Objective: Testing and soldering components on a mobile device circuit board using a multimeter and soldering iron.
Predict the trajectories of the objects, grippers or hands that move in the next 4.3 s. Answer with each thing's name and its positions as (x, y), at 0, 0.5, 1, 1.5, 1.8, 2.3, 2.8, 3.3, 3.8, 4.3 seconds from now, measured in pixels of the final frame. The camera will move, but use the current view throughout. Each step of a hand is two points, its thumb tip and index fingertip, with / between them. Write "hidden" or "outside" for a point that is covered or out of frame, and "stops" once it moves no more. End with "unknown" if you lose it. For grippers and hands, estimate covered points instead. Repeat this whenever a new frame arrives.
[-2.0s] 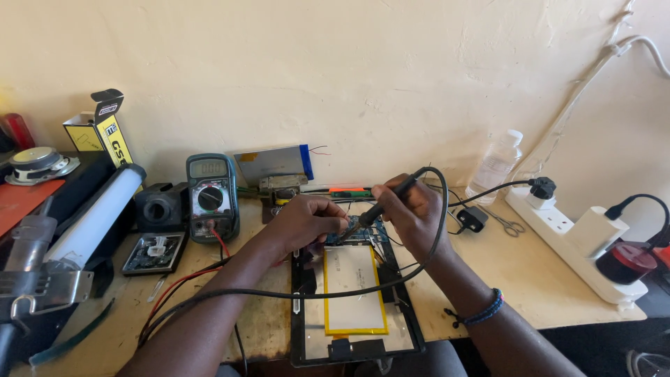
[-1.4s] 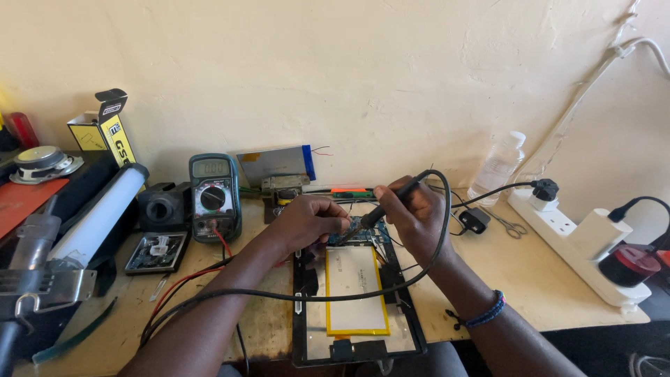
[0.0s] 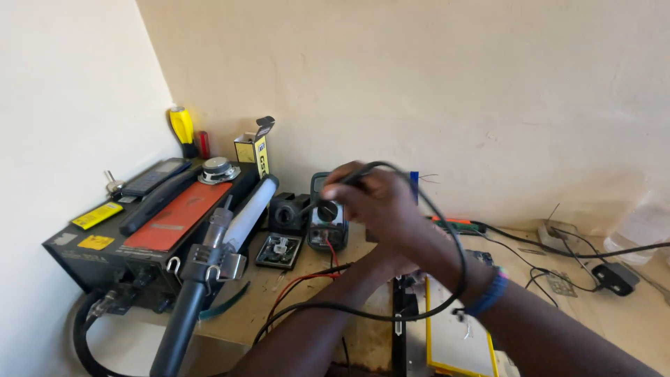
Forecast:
black soldering iron: (337, 188) (280, 207) (276, 224) stops
left hand: (438, 230)/(437, 234) (447, 243)/(449, 241) (453, 241)/(453, 237) (453, 242)/(452, 247) (449, 242)/(452, 244) (433, 207)/(436, 211) (392, 175)/(398, 181) (390, 174)/(396, 180) (406, 186)/(407, 192) (422, 201)/(418, 210)
right hand: (330, 192)/(329, 187) (262, 218)/(261, 209) (329, 191)/(315, 202) (299, 264)/(278, 260) (447, 194)/(434, 178) (532, 212)/(520, 208) (501, 230)/(485, 225) (522, 245)/(504, 246) (516, 234)/(505, 226) (508, 206)/(502, 211)

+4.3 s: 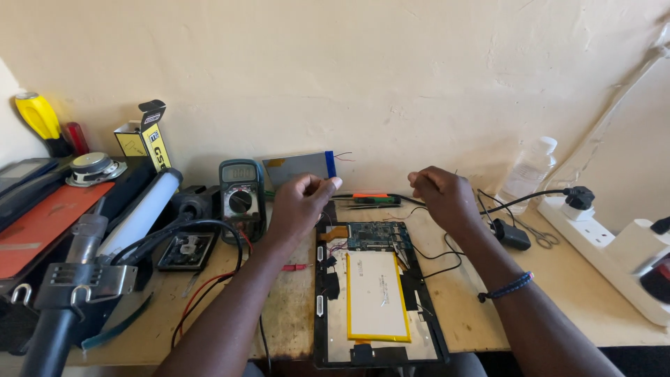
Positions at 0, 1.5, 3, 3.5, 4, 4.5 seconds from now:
left hand: (333, 182)/(331, 191) (365, 264)/(363, 246) (354, 253)/(357, 250) (354, 253)/(357, 250) (355, 252)/(358, 248) (357, 245)/(361, 243)
right hand: (413, 178)/(409, 184) (420, 203)/(413, 207) (396, 249)/(396, 242) (398, 248)/(396, 242) (400, 250)/(399, 242) (404, 250)/(402, 241)

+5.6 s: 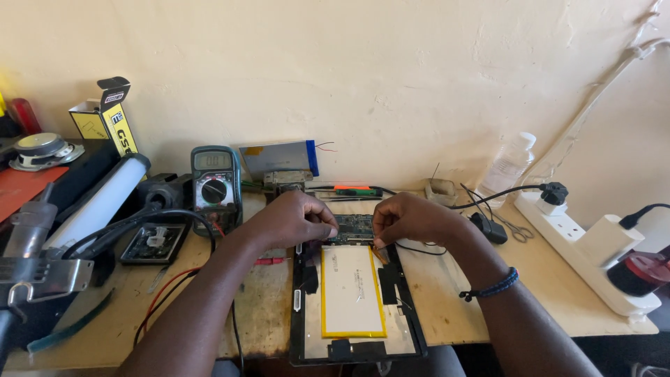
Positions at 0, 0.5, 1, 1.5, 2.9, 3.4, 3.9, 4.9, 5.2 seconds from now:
left hand: (331, 231)/(336, 230) (331, 225)/(335, 225) (334, 237)/(339, 229) (350, 246)/(342, 213) (356, 255)/(357, 239) (340, 201)/(342, 204) (333, 186)/(334, 195) (328, 182)/(331, 189) (328, 182)/(332, 189)
right hand: (376, 246)/(376, 238) (376, 245)/(377, 237) (373, 246)/(370, 235) (373, 247)/(377, 210) (372, 217)/(368, 201) (385, 185)/(382, 184) (372, 239)/(367, 228) (378, 245)/(369, 236) (373, 237)/(366, 231)

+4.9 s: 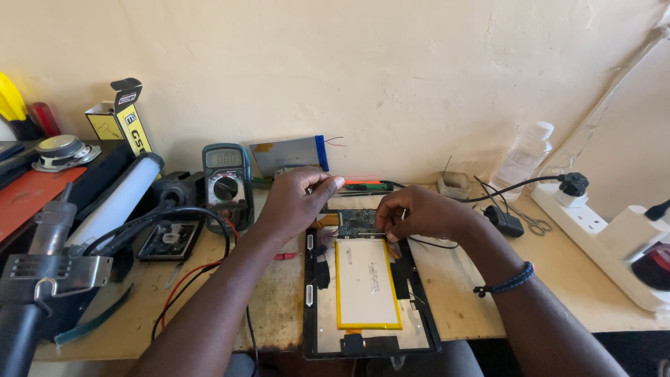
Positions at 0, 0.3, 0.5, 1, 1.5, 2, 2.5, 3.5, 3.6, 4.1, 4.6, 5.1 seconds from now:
left hand: (337, 176)/(340, 183) (337, 177)/(341, 184) (337, 176)/(341, 183) (346, 192)/(352, 191) (356, 245)/(355, 232) (355, 252)/(355, 235) (356, 254)/(356, 240) (381, 261)/(384, 241) (383, 264)/(385, 242) (383, 263)/(385, 242) (380, 267)/(382, 248) (368, 260)/(378, 237)
right hand: (389, 239)/(379, 230) (384, 231)/(377, 225) (382, 223)/(375, 218) (382, 226)/(374, 219) (384, 235)/(382, 230) (387, 237)/(388, 233) (387, 238)/(387, 231) (385, 227)/(382, 222) (382, 223)/(380, 216) (383, 205)/(381, 199) (270, 191)/(265, 182) (153, 232)/(135, 214)

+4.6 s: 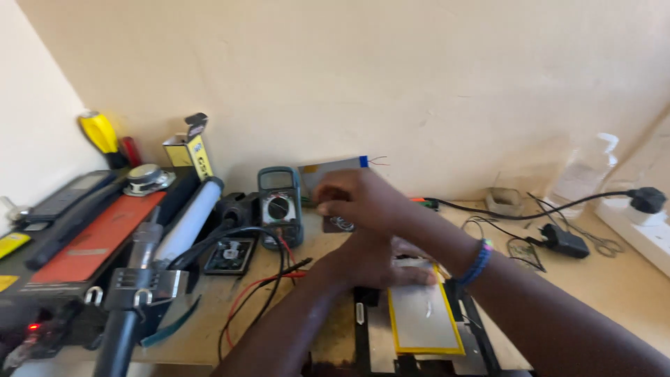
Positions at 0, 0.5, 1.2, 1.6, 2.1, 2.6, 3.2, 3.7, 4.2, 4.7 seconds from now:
black soldering iron: (217, 235) (215, 230) (235, 165) (454, 132) (500, 202) (492, 200) (487, 208) (487, 210) (497, 197) (268, 180)
left hand: (429, 285)/(430, 265) (415, 277)/(424, 254) (416, 269)/(421, 254) (430, 270)/(429, 261) (433, 268)/(440, 257) (437, 273)/(440, 259) (436, 276)/(440, 261) (437, 273)/(439, 257) (444, 274)/(444, 255) (413, 264)/(411, 258)
right hand: (320, 210)/(316, 201) (219, 248)/(204, 231) (219, 180)/(216, 173) (473, 120)/(457, 125) (506, 181)/(499, 188) (500, 170)/(489, 186) (493, 171)/(481, 192) (492, 173)/(481, 193) (504, 173)/(490, 190) (254, 195)/(250, 186)

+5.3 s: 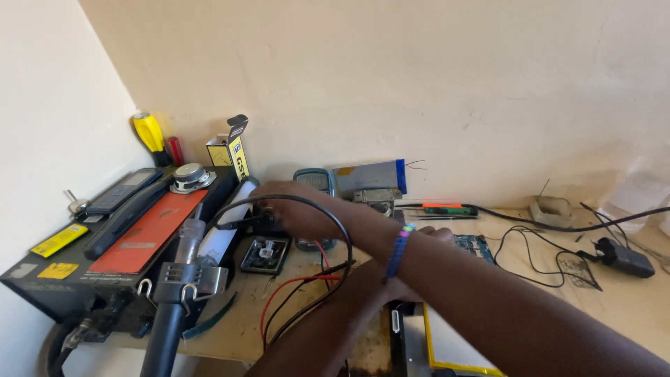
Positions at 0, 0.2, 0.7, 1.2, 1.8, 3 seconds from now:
left hand: (461, 278)/(464, 257) (477, 287)/(481, 266) (479, 290)/(479, 270) (481, 289)/(478, 269) (453, 218)/(456, 225) (479, 318)/(483, 286)
right hand: (267, 211)/(250, 206) (350, 182)/(335, 175) (479, 205)/(474, 198) (485, 181)/(479, 207) (486, 178)/(480, 214) (484, 181)/(479, 219)

